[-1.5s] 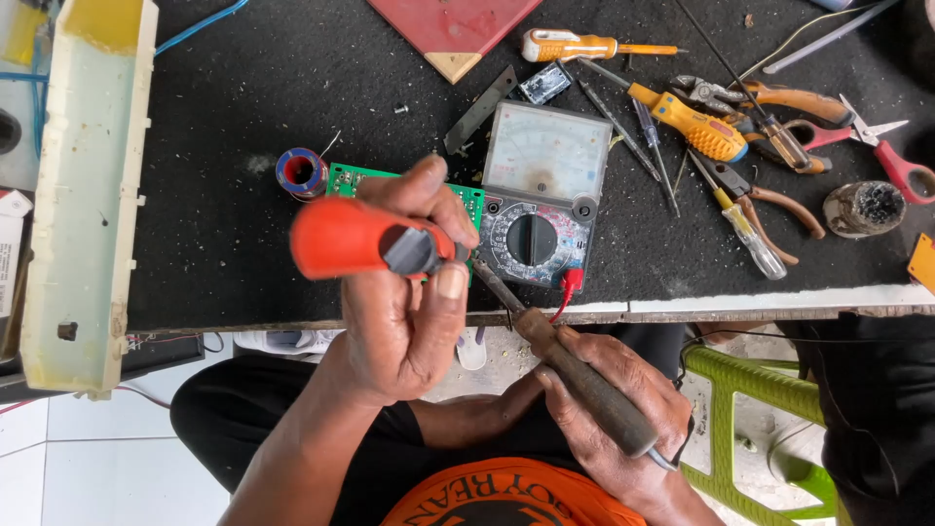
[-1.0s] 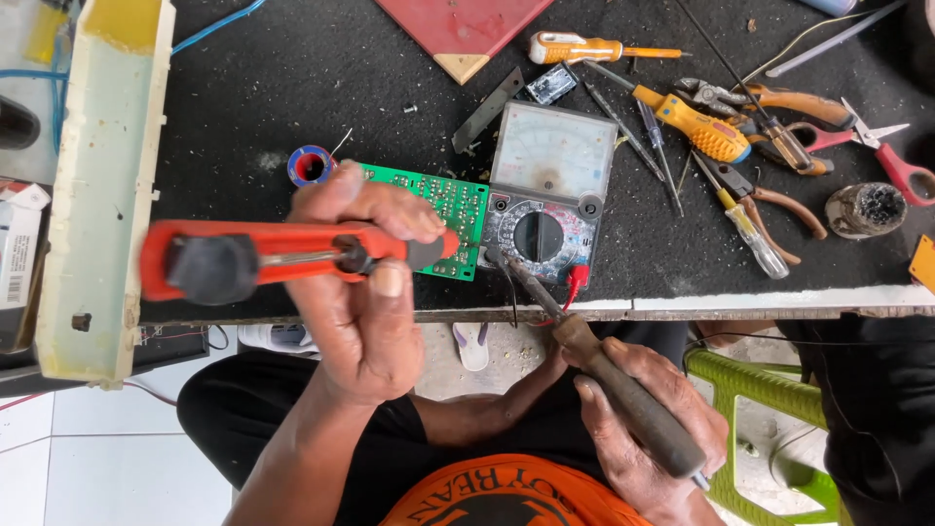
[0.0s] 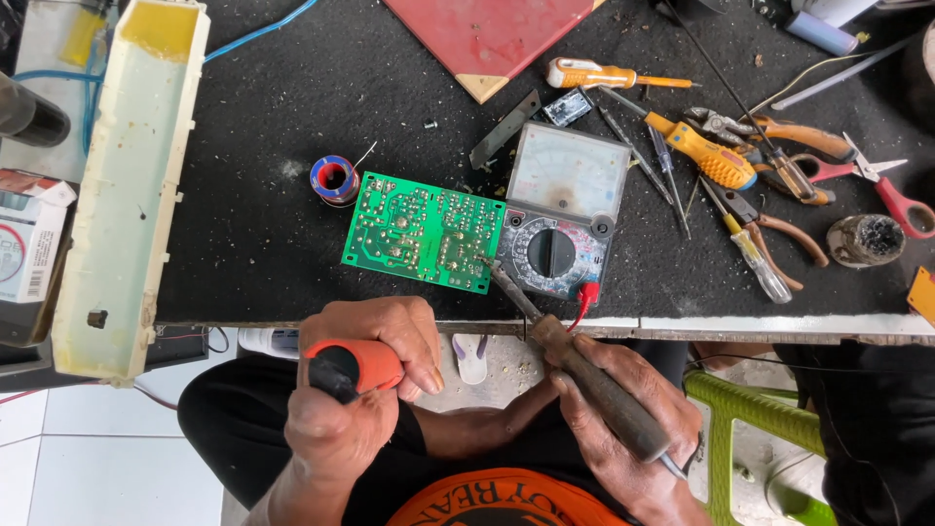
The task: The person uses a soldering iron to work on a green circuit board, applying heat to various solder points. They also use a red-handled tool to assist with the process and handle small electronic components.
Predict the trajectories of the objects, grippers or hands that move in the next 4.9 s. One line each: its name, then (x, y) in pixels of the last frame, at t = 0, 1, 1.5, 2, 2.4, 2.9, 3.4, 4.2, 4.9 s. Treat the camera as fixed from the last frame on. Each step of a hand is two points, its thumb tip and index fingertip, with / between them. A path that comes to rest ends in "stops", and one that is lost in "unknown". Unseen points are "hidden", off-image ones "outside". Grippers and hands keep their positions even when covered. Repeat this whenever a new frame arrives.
wooden-handled soldering iron: (576, 364) (579, 369) (578, 369) (595, 380) (612, 402) (564, 372) stops
red desoldering pump: (355, 367) (388, 201) (399, 207) (513, 283) (282, 317) (268, 290) (393, 245) (401, 245) (404, 248)
left hand: (347, 393)/(429, 393) (440, 236)/(380, 142) (450, 240)/(398, 153) (527, 295)/(525, 223) (334, 328)/(236, 244) (339, 302)/(261, 233) (423, 282)/(396, 235) (424, 283)/(408, 247) (426, 282)/(412, 252)
right hand: (560, 386)/(581, 349) (563, 389)/(582, 351) (563, 387)/(581, 349) (574, 402)/(594, 358) (594, 418)/(622, 383) (554, 388)/(574, 354) (548, 382)/(568, 352) (549, 388)/(573, 349) (545, 387)/(565, 350)

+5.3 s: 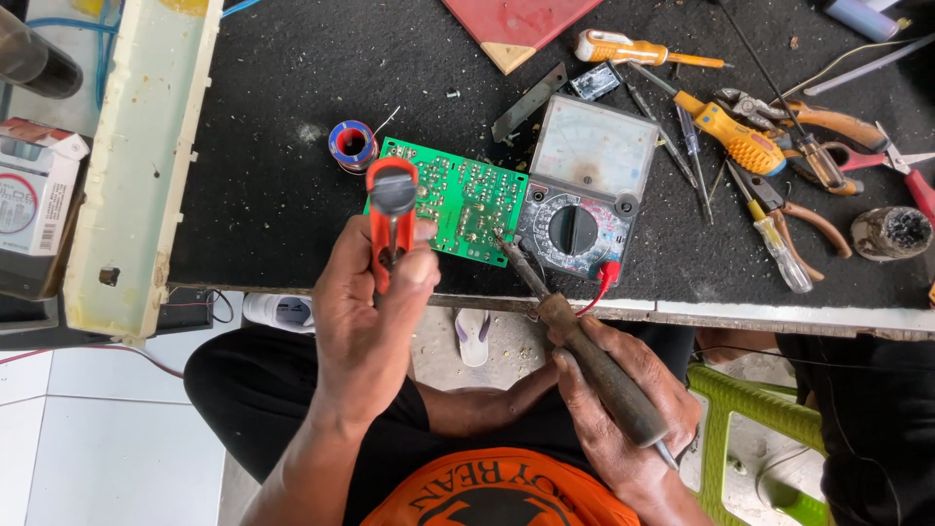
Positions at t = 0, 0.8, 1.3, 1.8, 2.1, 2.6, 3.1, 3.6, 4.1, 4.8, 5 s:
wooden-handled soldering iron: (579, 343) (579, 346) (583, 347) (584, 345) (585, 354) (608, 375) (612, 353) (629, 363) (643, 340) (635, 248) (611, 219)
red desoldering pump: (392, 226) (380, 224) (415, 117) (446, 111) (531, 155) (302, 165) (305, 165) (484, 76) (485, 124) stops
green circuit board: (450, 202) (450, 202) (450, 202) (450, 202) (450, 202) (450, 202) (450, 202) (450, 202) (453, 202) (446, 222) (472, 235)
left hand: (423, 258)/(428, 243) (392, 260)/(427, 249) (472, 171)/(408, 42) (489, 162)/(452, 39) (542, 221)/(530, 130) (362, 206)/(315, 67) (333, 206)/(314, 97) (504, 100)/(536, 59) (487, 267)/(476, 244) (401, 197)/(427, 191) (427, 205)/(454, 201)
right hand: (565, 363)/(587, 324) (567, 358)/(592, 330) (566, 362)/(586, 324) (566, 361)/(587, 323) (571, 367)/(595, 338) (590, 382)/(622, 356) (595, 368)/(632, 339) (609, 375)/(652, 347) (618, 357)/(651, 335) (567, 285)/(634, 253) (529, 268)/(607, 218)

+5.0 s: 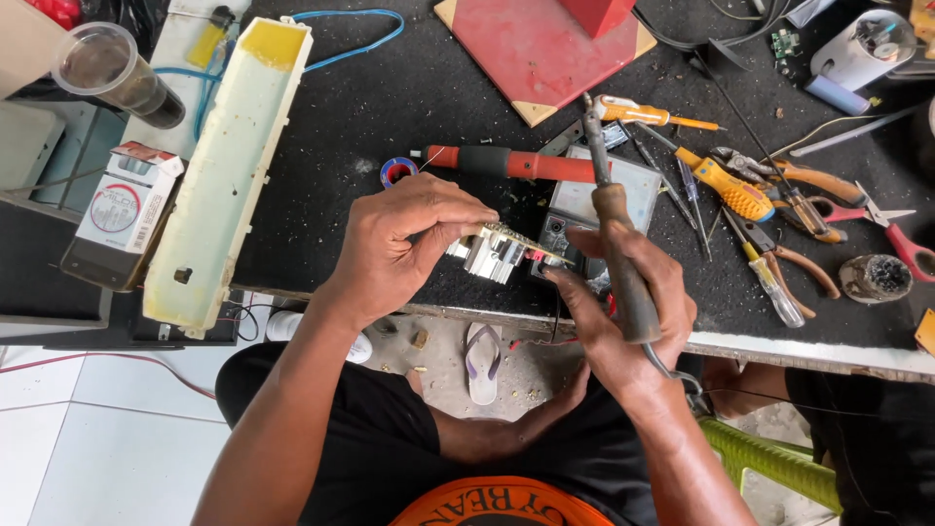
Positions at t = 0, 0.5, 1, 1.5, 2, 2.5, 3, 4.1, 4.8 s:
wooden-handled soldering iron: (618, 238) (552, 279) (523, 313) (553, 351) (532, 339) (523, 344) (520, 341) (514, 347) (520, 349)
green circuit board: (504, 244) (469, 242) (471, 246) (458, 230) stops
left hand: (469, 219)/(492, 216) (420, 268)/(409, 253) (449, 300)/(438, 272) (407, 259)/(418, 232) (406, 261)/(416, 232) (409, 259)/(417, 241) (408, 257)/(419, 235) (411, 261)/(419, 239) (418, 265)/(420, 249)
right hand: (548, 279)/(615, 235) (503, 303)/(537, 278) (482, 322)/(504, 325) (541, 374)/(568, 338) (522, 350)/(541, 326) (513, 353)/(529, 331) stops

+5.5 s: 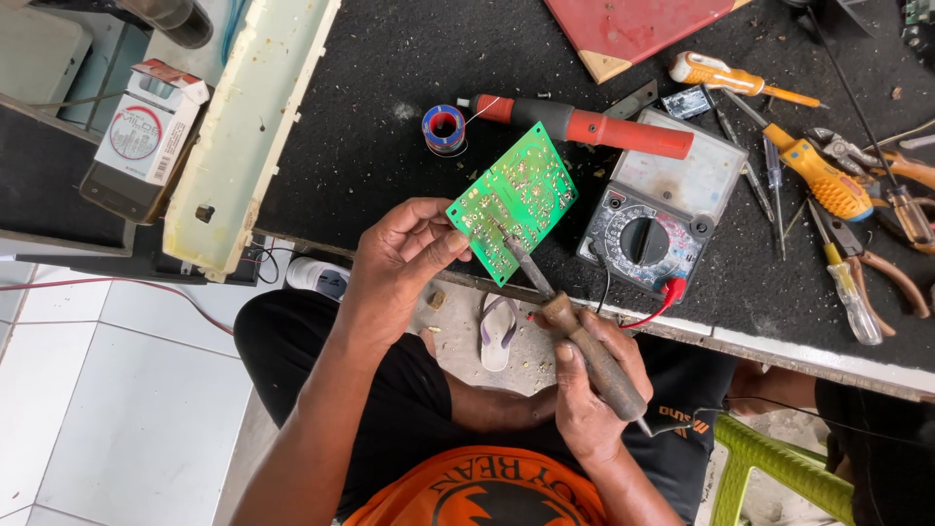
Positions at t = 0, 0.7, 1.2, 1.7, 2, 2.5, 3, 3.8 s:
wooden-handled soldering iron: (577, 336) (580, 298) (579, 291) (591, 304) (612, 366) (587, 379) (577, 376) (568, 376)
left hand: (465, 241)/(465, 214) (483, 253)/(467, 231) (489, 257)/(474, 227) (500, 263)/(471, 248) (497, 272)/(475, 174) (489, 270)/(503, 214) (493, 268)/(507, 210) (478, 262)/(512, 210)
right hand: (566, 350)/(589, 322) (533, 319)/(579, 302) (525, 299)/(567, 290) (568, 314)/(595, 303) (602, 385)/(626, 351) (583, 391)/(604, 363) (565, 387)/(584, 361) (555, 389)/(578, 365)

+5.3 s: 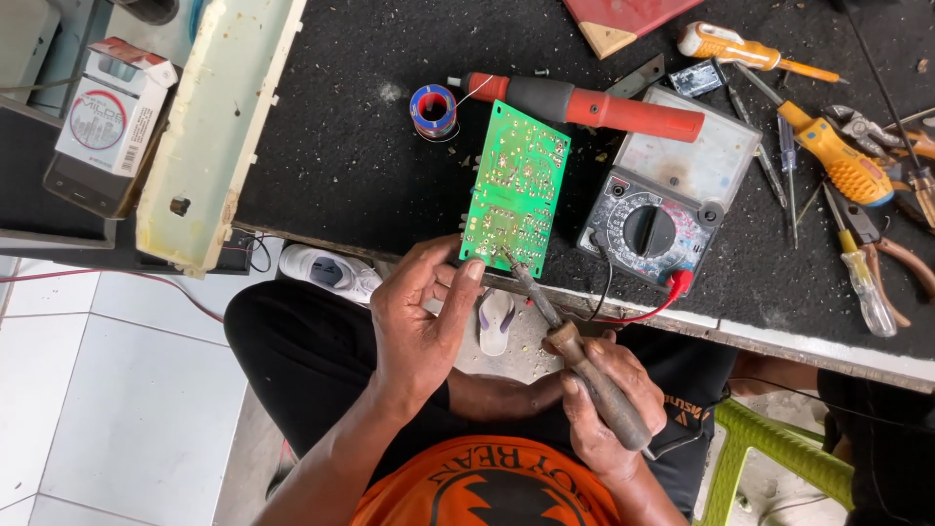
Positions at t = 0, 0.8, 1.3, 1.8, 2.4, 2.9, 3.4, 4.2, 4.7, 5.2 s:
wooden-handled soldering iron: (581, 365) (584, 362) (585, 360) (586, 356) (589, 353) (590, 354) (588, 351) (588, 347) stops
left hand: (475, 269)/(476, 247) (491, 274)/(486, 245) (493, 273)/(483, 246) (493, 272)/(485, 250) (478, 258)/(478, 248) (489, 271)/(484, 241) (488, 272)/(483, 241) (500, 268)/(488, 238) stops
right hand: (570, 379)/(593, 351) (576, 377)/(597, 345) (574, 375)/(596, 346) (577, 374)/(598, 342) (580, 371)/(599, 336) (580, 371)/(601, 337) (578, 369)/(598, 337) (579, 362)/(598, 331) stops

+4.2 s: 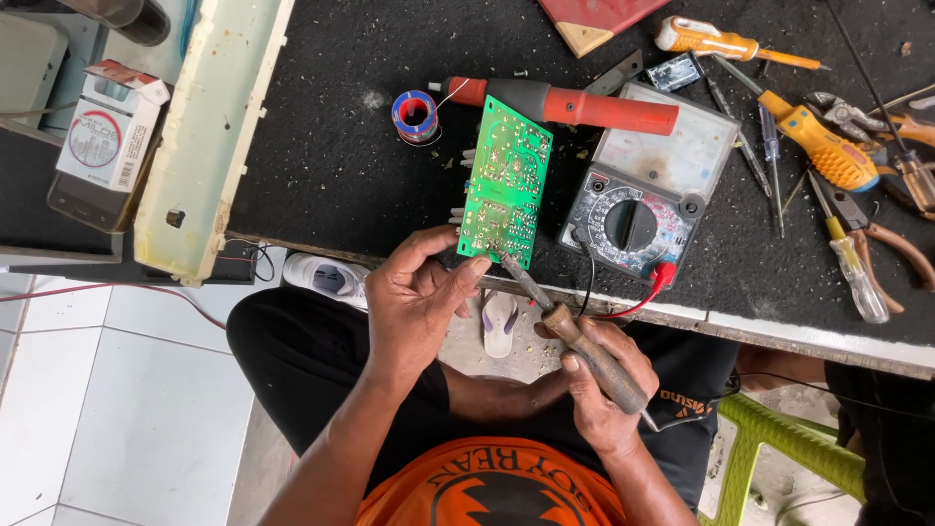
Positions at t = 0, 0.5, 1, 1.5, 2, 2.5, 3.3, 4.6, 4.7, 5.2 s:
wooden-handled soldering iron: (579, 343) (578, 341) (581, 340) (581, 340) (585, 338) (589, 338) (613, 363) (611, 354) (611, 354) (587, 358)
small black electronic component: hidden hidden hidden hidden hidden hidden (415, 224) (410, 178) stops
left hand: (482, 267)/(470, 238) (478, 267)/(469, 240) (480, 267)/(467, 231) (483, 267)/(473, 239) (482, 264)/(472, 240) (483, 266)/(475, 245) (409, 239)/(409, 221) (488, 267)/(479, 243) (481, 265)/(468, 237) (461, 237)/(470, 269)
right hand: (570, 358)/(588, 327) (571, 357)/(588, 326) (573, 357)/(588, 323) (573, 355)/(588, 323) (579, 356)/(593, 319) (581, 352)/(599, 317) (606, 380)/(623, 342) (602, 372)/(622, 339) (603, 372)/(622, 339) (577, 372)/(598, 339)

